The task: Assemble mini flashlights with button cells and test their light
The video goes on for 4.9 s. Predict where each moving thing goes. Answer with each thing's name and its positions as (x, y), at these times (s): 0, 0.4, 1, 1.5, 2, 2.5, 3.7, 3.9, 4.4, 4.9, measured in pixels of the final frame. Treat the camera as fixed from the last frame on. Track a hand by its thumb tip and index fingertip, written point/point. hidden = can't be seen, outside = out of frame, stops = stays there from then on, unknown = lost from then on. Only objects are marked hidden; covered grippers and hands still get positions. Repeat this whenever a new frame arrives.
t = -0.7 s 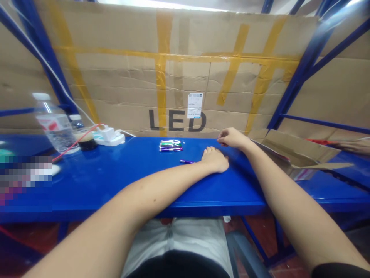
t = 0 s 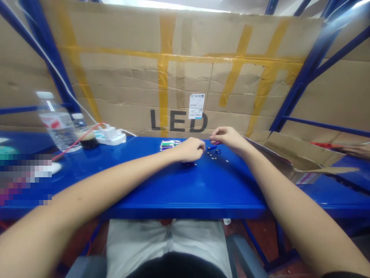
purple flashlight head section: (189, 164) (186, 160) (181, 153) (178, 152) (178, 149) (179, 150) (182, 148) stops
left hand: (202, 151)/(205, 154) (186, 162)/(185, 161) (182, 158)/(182, 157) (183, 156)/(182, 156) (178, 148)/(181, 148) (178, 154)/(178, 154) (185, 154)/(183, 156) stops
right hand: (209, 138)/(213, 137) (196, 154)/(197, 148) (214, 148)/(215, 149) (202, 151)/(207, 151) (186, 156)/(188, 157) (201, 154)/(199, 156) (188, 146)/(191, 146) (186, 149)/(189, 148) (189, 145)/(189, 146) (185, 149)/(189, 147)

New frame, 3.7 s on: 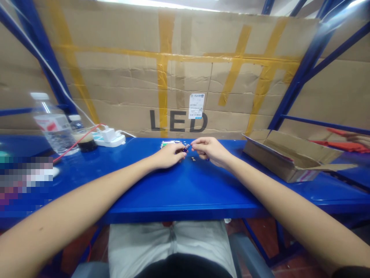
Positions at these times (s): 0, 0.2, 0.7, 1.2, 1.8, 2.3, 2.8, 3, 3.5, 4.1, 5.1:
purple flashlight battery barrel: hidden hidden hidden hidden hidden hidden hidden hidden hidden (187, 161) (194, 155)
left hand: (186, 154)/(185, 157) (185, 153)/(185, 156) (185, 154)/(186, 156) (187, 154)/(186, 159) (185, 155)/(183, 160) (185, 151)/(186, 150) (188, 152)/(190, 153) (187, 152)/(190, 153) (185, 151)/(191, 151) (175, 145)/(183, 142) (177, 160)/(181, 164)
right hand: (190, 147)/(192, 146) (188, 149)/(190, 149) (191, 145)/(191, 147) (187, 149)/(190, 147) (187, 152)/(185, 153) (194, 144)/(195, 143) (195, 144)/(190, 147) (194, 146)/(189, 148) (190, 153)/(187, 150) (184, 159)/(185, 156) (194, 155)/(192, 152)

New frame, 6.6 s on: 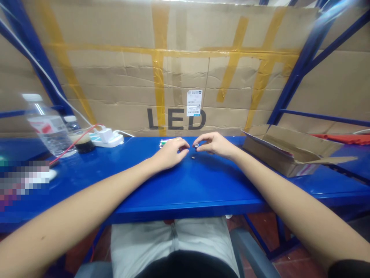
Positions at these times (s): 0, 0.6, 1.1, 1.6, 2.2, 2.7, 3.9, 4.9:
purple flashlight battery barrel: (195, 148) (194, 151) (192, 155) (193, 154) (192, 154) (190, 148) (198, 150) (196, 143)
silver button cell: (194, 158) hidden hidden (186, 149) (191, 149) hidden hidden hidden
left hand: (187, 150)/(190, 150) (182, 159)/(182, 160) (182, 160)/(181, 162) (184, 149)/(185, 152) (191, 149)/(192, 152) (194, 153)/(188, 148) (189, 152)/(187, 149) (187, 152)/(193, 149)
right hand: (196, 150)/(195, 146) (194, 154)/(193, 150) (193, 157)/(192, 152) (192, 155)/(192, 151) (190, 154)/(192, 149) (187, 147)/(187, 143) (201, 154)/(196, 152) (196, 144)/(194, 145)

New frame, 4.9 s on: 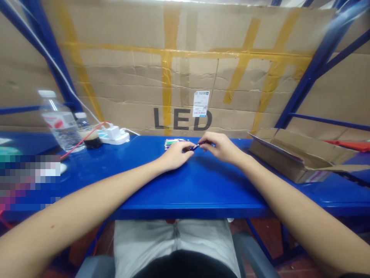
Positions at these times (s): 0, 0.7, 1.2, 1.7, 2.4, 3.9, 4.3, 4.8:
left hand: (193, 152)/(199, 149) (194, 147)/(197, 151) (195, 147)/(195, 151) (195, 149)/(195, 151) (195, 148)/(196, 149) (195, 147)/(193, 147) (193, 141)/(191, 152) (196, 145)/(191, 152)
right hand: (202, 145)/(200, 146) (201, 145)/(200, 147) (199, 147)/(200, 150) (193, 147)/(201, 151) (194, 146)/(200, 148) (195, 145)/(200, 147) (198, 145)/(197, 144) (202, 146)/(199, 148)

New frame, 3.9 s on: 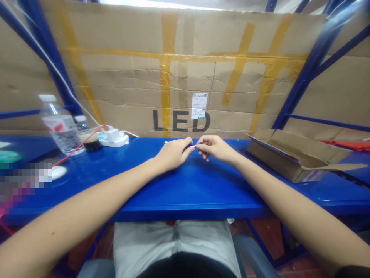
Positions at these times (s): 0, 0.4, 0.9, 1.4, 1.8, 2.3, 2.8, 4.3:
left hand: (193, 149)/(191, 149) (191, 143)/(190, 153) (194, 147)/(190, 153) (194, 151)/(192, 158) (195, 150)/(190, 157) (194, 150)/(192, 156) (193, 150)/(193, 151) (194, 148)/(194, 151)
right hand: (193, 146)/(198, 148) (197, 146)/(196, 146) (200, 147)/(197, 150) (201, 151)/(198, 153) (202, 151)/(199, 155) (199, 151)/(201, 155) (200, 149)/(200, 152) (196, 149)/(201, 153)

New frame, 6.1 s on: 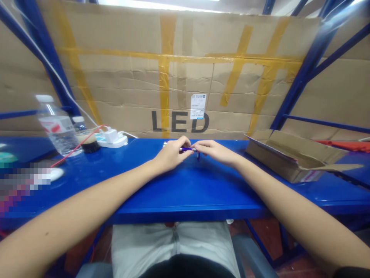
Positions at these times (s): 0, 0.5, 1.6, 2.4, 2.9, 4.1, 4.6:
purple flashlight head section: (186, 149) (191, 151) (189, 154) (189, 156) (189, 155) (190, 154) (191, 151)
purple flashlight battery barrel: (196, 151) (196, 161) (199, 155) (199, 156) (199, 155) (198, 154) (200, 151)
left hand: (193, 152)/(191, 150) (197, 143)/(191, 149) (176, 134)/(192, 144) stops
right hand: (192, 146)/(192, 153) (190, 152)/(190, 155) (193, 158)/(183, 154) (194, 159)/(184, 155) (194, 159)/(187, 157) (194, 156)/(188, 156) (197, 154)/(197, 158)

